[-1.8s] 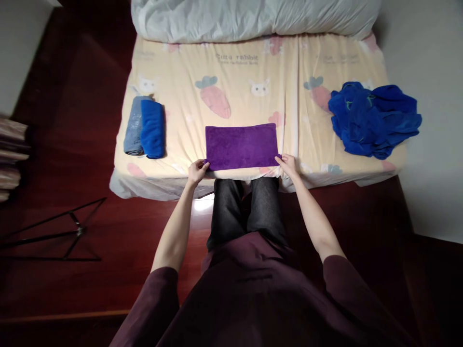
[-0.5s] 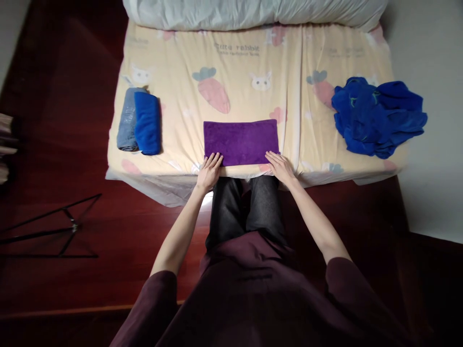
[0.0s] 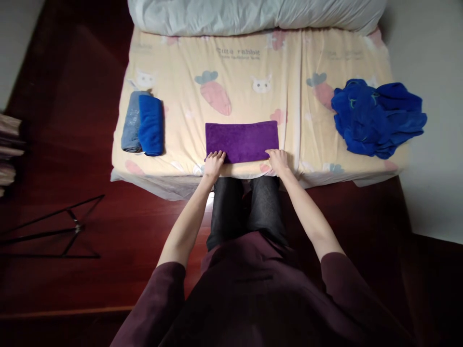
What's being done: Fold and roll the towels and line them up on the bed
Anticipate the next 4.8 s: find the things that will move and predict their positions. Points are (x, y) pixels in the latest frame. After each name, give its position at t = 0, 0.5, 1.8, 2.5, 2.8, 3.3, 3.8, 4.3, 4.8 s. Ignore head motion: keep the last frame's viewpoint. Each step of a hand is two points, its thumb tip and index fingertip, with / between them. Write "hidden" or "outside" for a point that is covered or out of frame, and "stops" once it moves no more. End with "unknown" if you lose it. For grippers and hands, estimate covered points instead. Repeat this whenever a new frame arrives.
left hand: (221, 159)/(227, 154) (219, 162)/(226, 155) (212, 160)/(211, 160) (209, 157)/(207, 160) (209, 157)/(207, 160) (209, 155)/(206, 156) (210, 156)/(208, 159) (218, 164)/(219, 155) (235, 165)/(242, 153)
right hand: (271, 156)/(265, 152) (274, 158)/(265, 153) (272, 156)/(274, 155) (273, 153)/(280, 159) (272, 151)/(281, 158) (272, 147)/(280, 155) (270, 147)/(279, 155) (272, 153)/(268, 148) (258, 163)/(250, 152)

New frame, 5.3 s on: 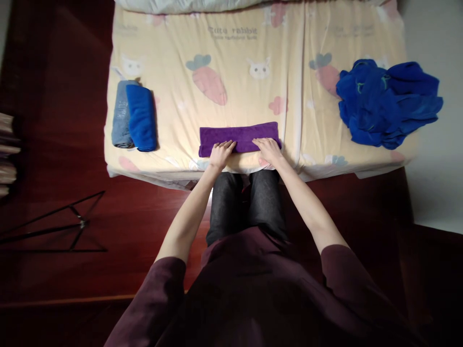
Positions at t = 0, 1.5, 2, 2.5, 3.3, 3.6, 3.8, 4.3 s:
purple towel: (239, 139) (241, 148) (241, 149) (241, 149) (241, 148) (239, 151) (240, 151) (239, 143)
left hand: (228, 151)/(238, 142) (205, 152)/(204, 154) (203, 149)/(202, 155) (203, 148)/(201, 156) (227, 157)/(224, 151) (245, 162)/(240, 159) (232, 151)/(229, 157) (213, 124)/(219, 128)

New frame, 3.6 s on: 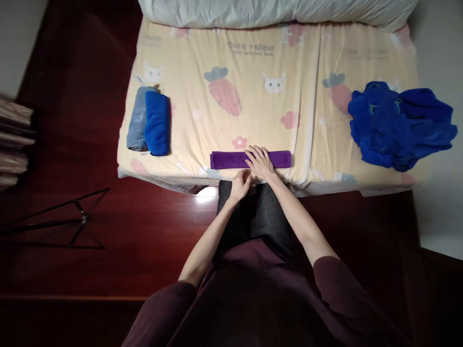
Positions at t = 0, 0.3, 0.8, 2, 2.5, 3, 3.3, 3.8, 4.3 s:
purple towel: (247, 160) (248, 160) (248, 152) (157, 106) (156, 106) (160, 104) (164, 113) stops
left hand: (254, 174)/(250, 170) (243, 161)/(238, 167) (227, 135)/(231, 139) (122, 89)/(115, 76) (126, 95)/(123, 82) unknown
right hand: (246, 160)/(242, 150) (246, 159)/(244, 151) (257, 161)/(253, 147) (138, 134)/(150, 117) (139, 136)/(151, 120) (141, 138)/(155, 109) (186, 160)/(204, 125) (267, 185)/(275, 170) (375, 160)/(372, 155)

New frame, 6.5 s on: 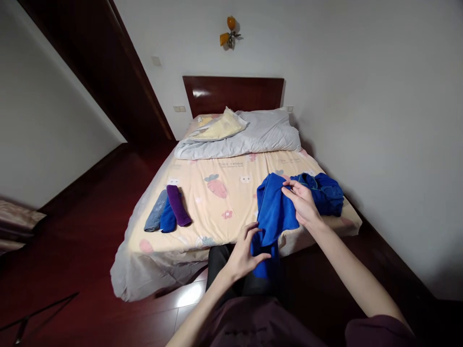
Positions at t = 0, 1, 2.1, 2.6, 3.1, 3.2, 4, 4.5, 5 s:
blue towel: (273, 214) (226, 248) (240, 232) (238, 234) (237, 224) (239, 219) (237, 176) (241, 202) (242, 204)
left hand: (269, 250)/(262, 228) (247, 209)/(248, 215) (169, 223)/(172, 221) (150, 225)/(159, 222) (172, 208)/(163, 215) (177, 205)/(169, 213) (184, 198)/(188, 193) (196, 232)/(198, 231) (198, 225)/(199, 222)
right hand: (280, 187)/(284, 184) (245, 224)/(246, 220) (312, 226)/(300, 220) (308, 230)/(322, 233) (312, 213)/(315, 216) (307, 207)/(311, 210) (295, 182)/(293, 182) (292, 218)/(290, 219) (296, 222)/(291, 221)

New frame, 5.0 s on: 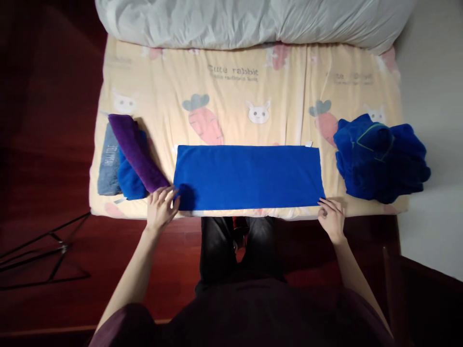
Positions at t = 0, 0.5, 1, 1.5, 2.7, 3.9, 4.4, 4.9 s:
left hand: (179, 199)/(181, 191) (171, 197)/(173, 185) (216, 186)/(216, 171) (217, 186)/(216, 171) (283, 190)/(285, 177) (261, 169)/(261, 157) (198, 156)/(190, 145) (196, 157)/(191, 144)
right hand: (323, 209)/(315, 203) (253, 197)/(249, 186) (227, 189)/(224, 176) (287, 184)/(290, 171) (305, 185)/(311, 172) (305, 185)/(309, 171) (305, 185)/(309, 172) (288, 179)/(292, 166)

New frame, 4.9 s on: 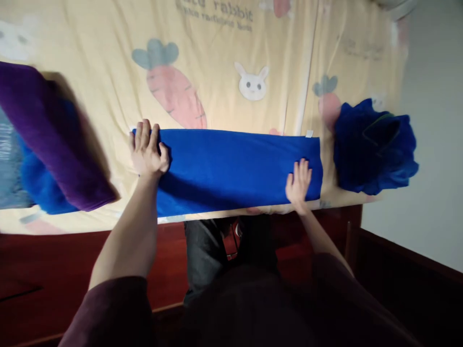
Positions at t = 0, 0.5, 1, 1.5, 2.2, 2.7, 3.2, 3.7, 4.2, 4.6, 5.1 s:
left hand: (168, 144)/(157, 124) (169, 147)/(159, 121) (170, 149)/(161, 119) (170, 148)/(159, 122) (164, 143)/(153, 124) (160, 186)/(145, 170) (178, 206)/(158, 190) (211, 247)/(198, 237) (262, 227)/(260, 219) (252, 213)/(250, 207) (246, 208)/(251, 204)
right hand: (288, 173)/(291, 157) (234, 154)/(228, 137) (303, 140)/(306, 126) (306, 150)/(310, 134) (305, 185)/(309, 167) (303, 183)/(310, 166) (308, 187)/(312, 173) (301, 223)/(292, 213) (259, 156)/(251, 153) (243, 134)/(239, 124) (237, 133)/(239, 126)

